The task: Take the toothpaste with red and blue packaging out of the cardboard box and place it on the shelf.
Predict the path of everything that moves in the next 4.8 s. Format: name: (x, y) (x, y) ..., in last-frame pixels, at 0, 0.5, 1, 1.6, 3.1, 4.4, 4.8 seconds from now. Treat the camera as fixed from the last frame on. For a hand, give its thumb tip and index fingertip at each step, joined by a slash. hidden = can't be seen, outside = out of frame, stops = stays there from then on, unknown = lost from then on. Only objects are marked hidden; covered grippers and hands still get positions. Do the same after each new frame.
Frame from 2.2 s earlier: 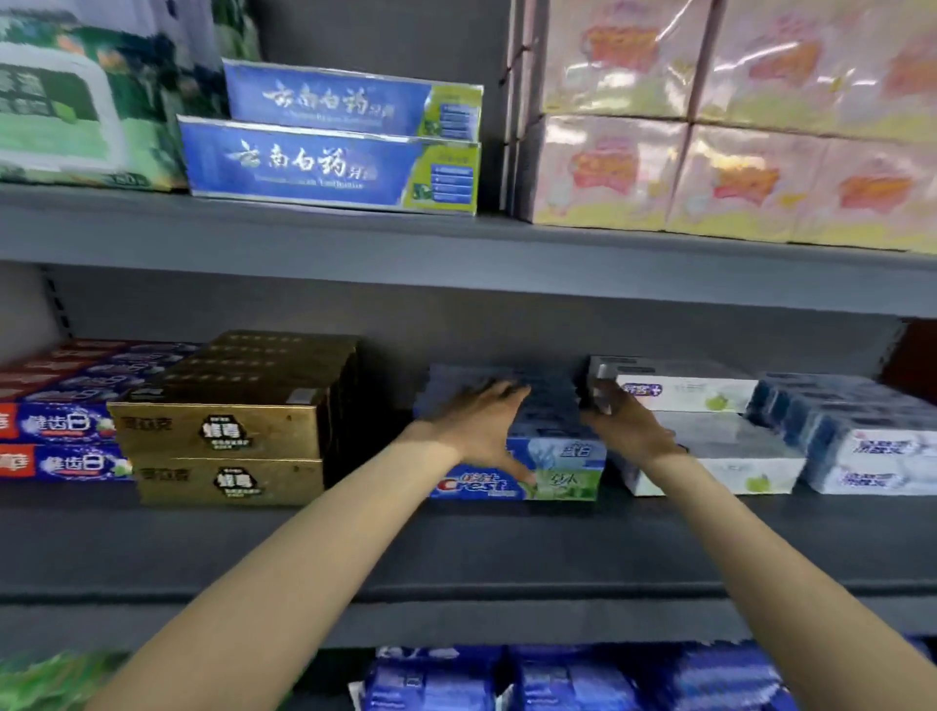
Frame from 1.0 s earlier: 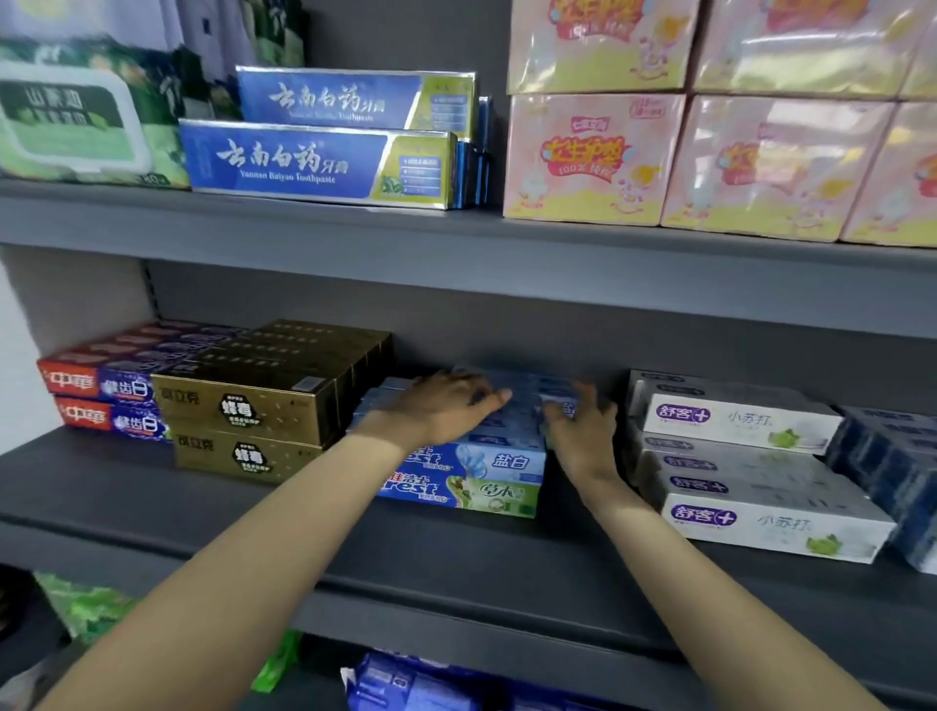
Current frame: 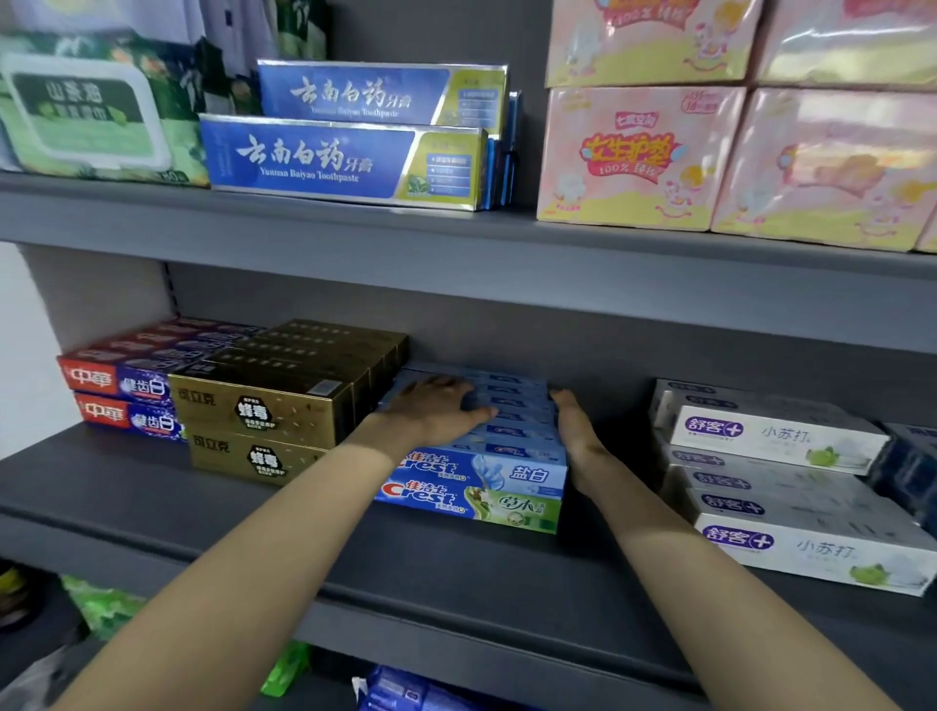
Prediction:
stack of blue Crest toothpaste boxes: (471, 452) (467, 453) (452, 446) (456, 447) (460, 442) (430, 438) (430, 438)
stack of white toothpaste boxes with purple logo: (791, 487) (791, 487) (791, 487) (791, 487) (791, 487) (764, 481) (733, 475)
left hand: (496, 407)/(473, 376) (515, 419)/(507, 390) (485, 491)/(501, 403) (472, 500)/(499, 401) (448, 472)/(475, 406) (831, 559)/(797, 426) (799, 548)/(755, 422)
right hand: (550, 391)/(520, 413) (563, 387)/(516, 414) (547, 400)/(514, 409) (552, 400)/(513, 415) (463, 491)/(517, 414) (814, 490)/(902, 423) (780, 486)/(794, 454)

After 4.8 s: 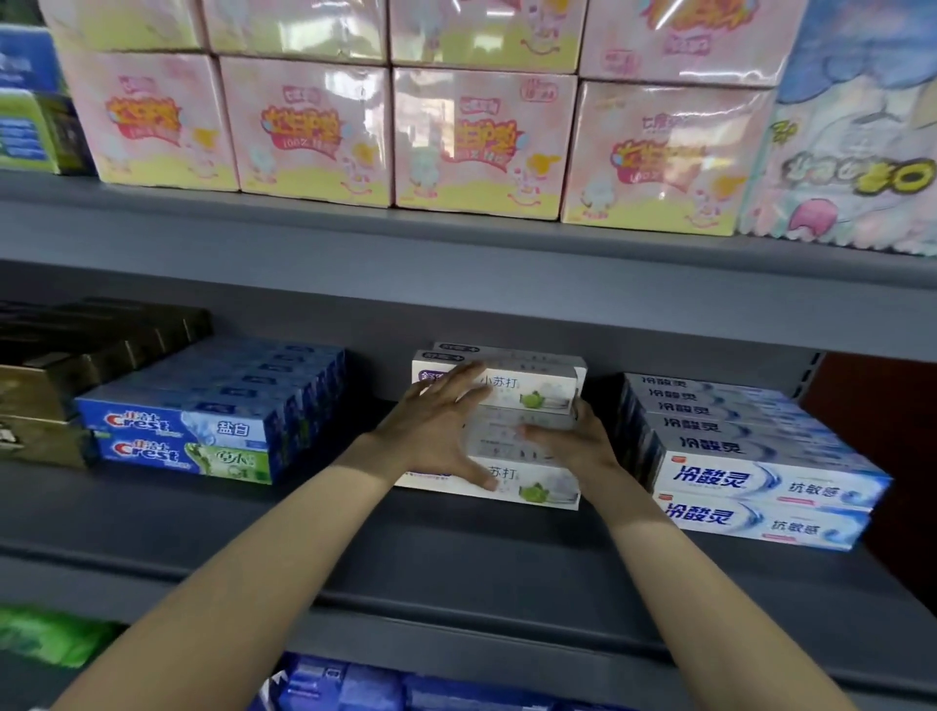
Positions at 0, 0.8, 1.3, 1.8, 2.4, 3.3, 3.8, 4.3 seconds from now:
stack of white toothpaste boxes with purple logo: (495, 428) (435, 423) (406, 418) (401, 419) (406, 418) (404, 416) (393, 416) (394, 415)
left hand: (498, 484)/(492, 378) (429, 412)/(431, 357) (393, 413)/(403, 371) (355, 380)/(375, 339) (326, 366)/(347, 361) (377, 463)/(375, 417) stops
right hand: (511, 434)/(541, 406) (439, 428)/(474, 396) (413, 421)/(444, 392) (421, 413)/(475, 377) (429, 389)/(458, 362) (439, 407)/(453, 398) (404, 434)/(425, 396) (409, 416)/(423, 388)

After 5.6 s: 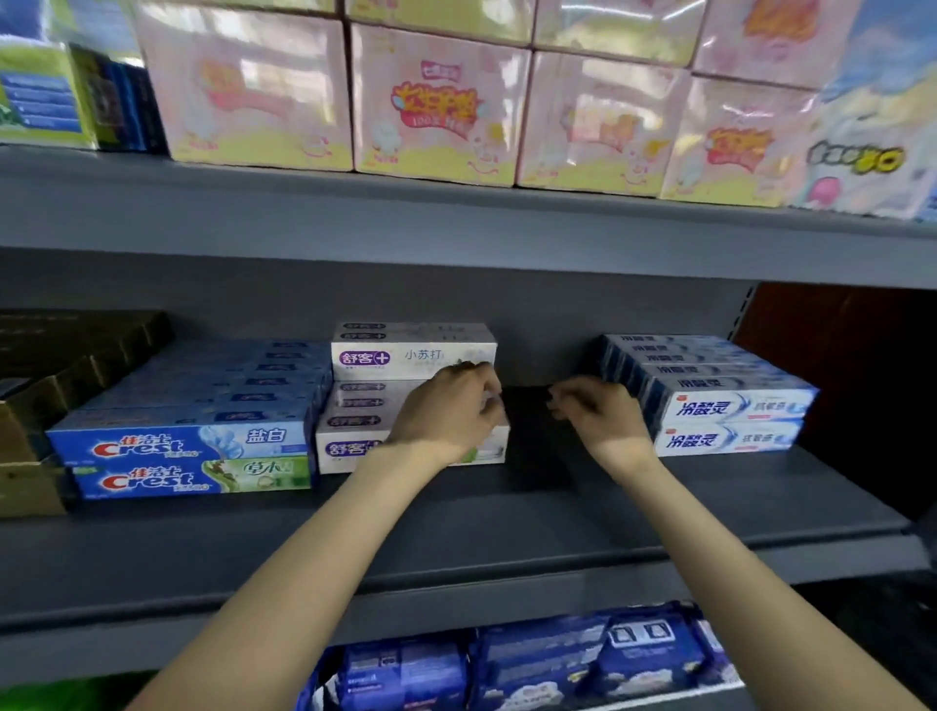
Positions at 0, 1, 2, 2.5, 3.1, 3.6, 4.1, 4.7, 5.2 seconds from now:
stack of white and light blue toothpaste boxes: (706, 394) (709, 396) (614, 399) (572, 398) (571, 400) (569, 398) (563, 397) (572, 395) (580, 394)
left hand: (494, 392)/(497, 383) (718, 429)/(690, 346) (621, 426)/(601, 347) (578, 426)/(558, 345) (596, 408)/(555, 346) (577, 416)/(529, 342) (547, 348)/(524, 350) (559, 425)/(554, 360) (546, 413)/(550, 361)
right hand: (559, 396)/(546, 394) (743, 362)/(725, 378) (663, 359)/(647, 376) (626, 359)/(609, 376) (643, 350)/(610, 372) (607, 427)/(602, 343) (564, 421)/(557, 345) (571, 433)/(569, 359) (577, 434)/(573, 360)

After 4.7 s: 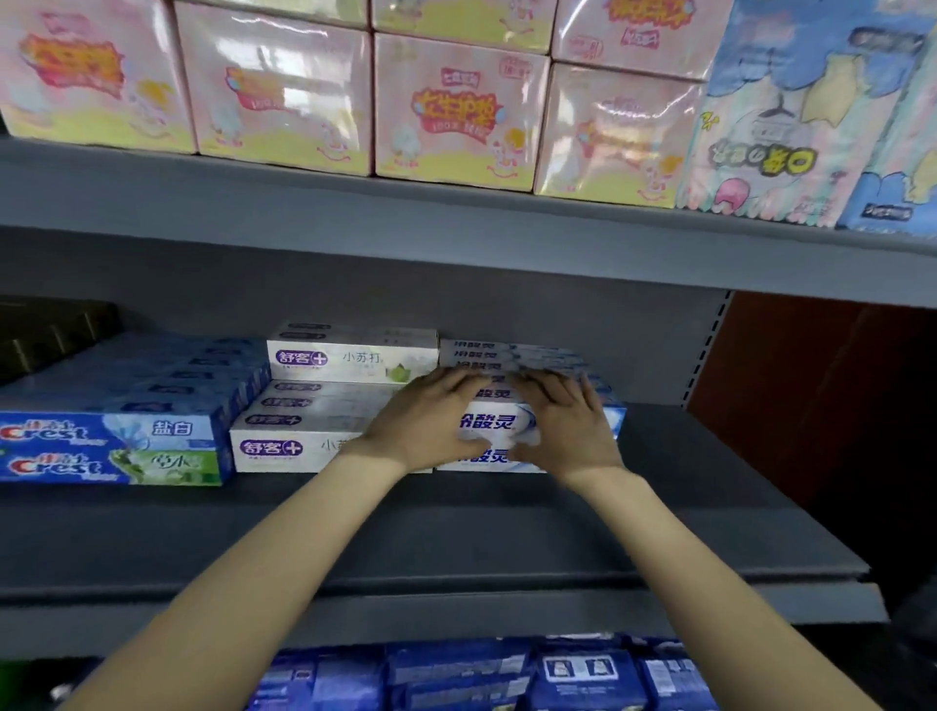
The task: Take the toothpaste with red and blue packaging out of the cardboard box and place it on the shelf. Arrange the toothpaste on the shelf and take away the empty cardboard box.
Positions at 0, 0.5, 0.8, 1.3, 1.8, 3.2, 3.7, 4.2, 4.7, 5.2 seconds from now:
stack of white and light blue toothpaste boxes: (524, 406) (534, 406) (543, 409) (543, 409) (543, 409) (543, 409) (543, 409) (543, 409) hidden hidden
left hand: (489, 435)/(492, 367) (476, 422)/(487, 368) (417, 428)/(428, 397) outside unknown
right hand: (506, 444)/(510, 367) (512, 446)/(513, 368) (471, 461)/(468, 415) outside unknown

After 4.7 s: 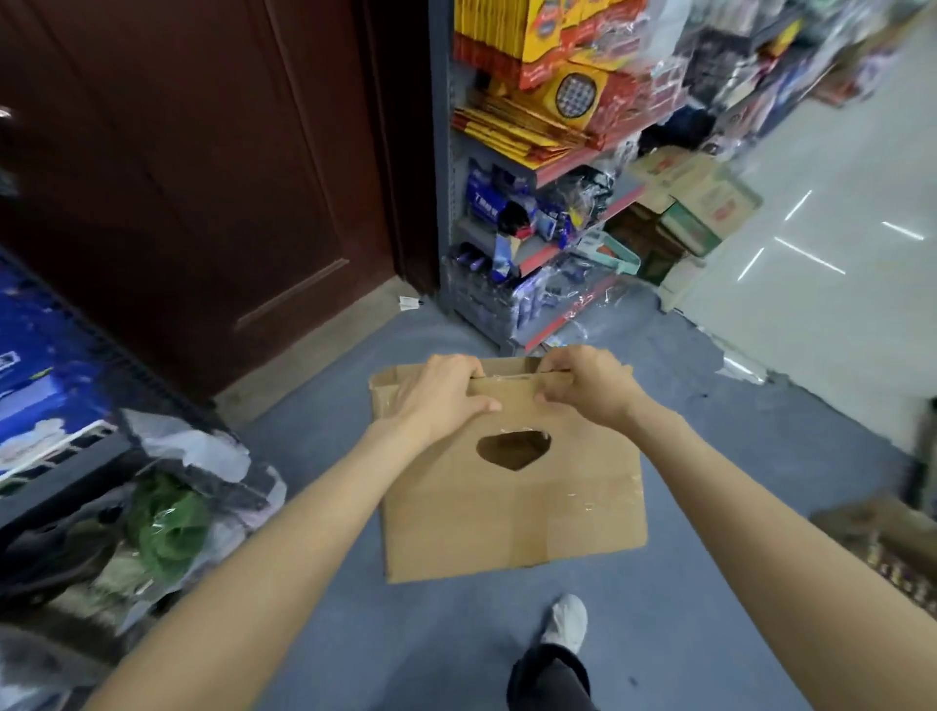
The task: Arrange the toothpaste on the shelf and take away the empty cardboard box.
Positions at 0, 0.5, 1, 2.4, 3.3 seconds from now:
empty cardboard box: (509, 469) (669, 369) (744, 242) (659, 198) (628, 201)
left hand: (505, 401)/(485, 390) (730, 241)/(711, 239) (838, 140)/(830, 134) (789, 146)/(780, 144) (759, 165)/(751, 165)
right hand: (536, 395)/(541, 388) (753, 231)/(750, 227) (866, 128)/(865, 121) (805, 132)/(796, 131) (776, 150)/(766, 150)

